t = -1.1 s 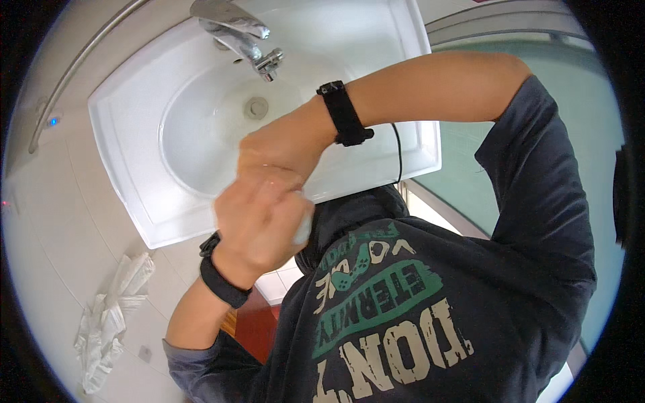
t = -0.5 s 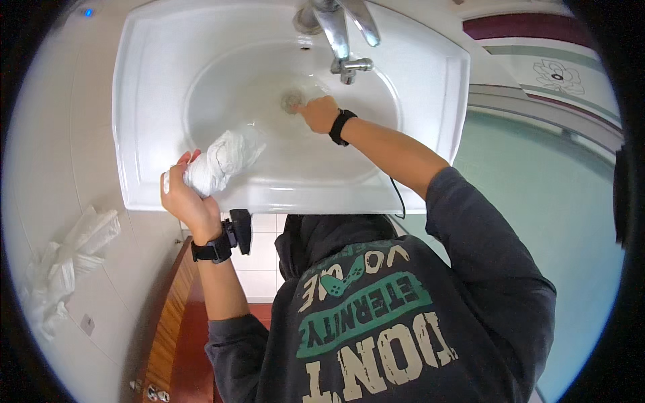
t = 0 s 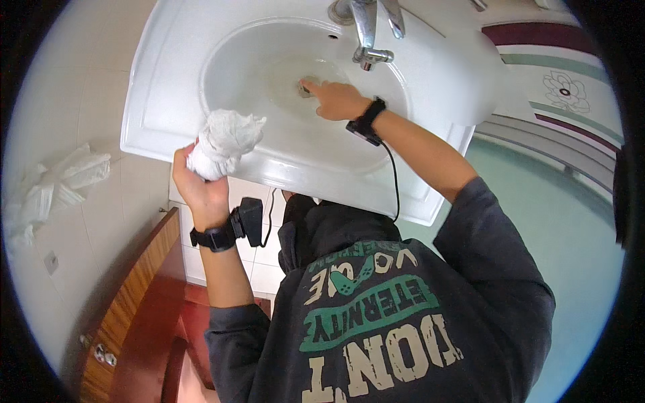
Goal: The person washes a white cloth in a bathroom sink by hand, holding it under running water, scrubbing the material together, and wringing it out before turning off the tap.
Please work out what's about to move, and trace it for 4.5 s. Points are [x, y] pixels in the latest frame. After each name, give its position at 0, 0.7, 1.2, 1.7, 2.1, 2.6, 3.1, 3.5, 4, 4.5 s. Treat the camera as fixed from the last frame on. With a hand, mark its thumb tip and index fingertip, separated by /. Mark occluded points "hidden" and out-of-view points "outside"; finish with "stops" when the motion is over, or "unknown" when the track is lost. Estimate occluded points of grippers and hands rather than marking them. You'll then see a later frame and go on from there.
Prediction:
white cloth: [224, 144] [309, 130] [246, 190] [197, 244] [171, 276] [182, 374] [169, 393] [154, 389] outside outside
red-brown wooden door with silver knob: [136, 317] [136, 317] [136, 317] [136, 317] [136, 317] [136, 317] [63, 353] [55, 342] [55, 342] hidden
left hand: [184, 141]/[194, 130] [297, 121]/[292, 119] [475, 196]/[471, 194] [434, 172]/[434, 166] [175, 290]/[173, 289] [181, 384]/[180, 383] outside [154, 392]/[150, 396] [149, 400]/[137, 396] outside
right hand: [324, 105]/[308, 87] [339, 129]/[323, 102] [400, 188]/[385, 174] [405, 144]/[397, 133] [394, 125]/[396, 99] [132, 308]/[122, 306] [77, 309]/[70, 299] [97, 339]/[89, 344] [128, 385]/[118, 376] [187, 345]/[189, 341]

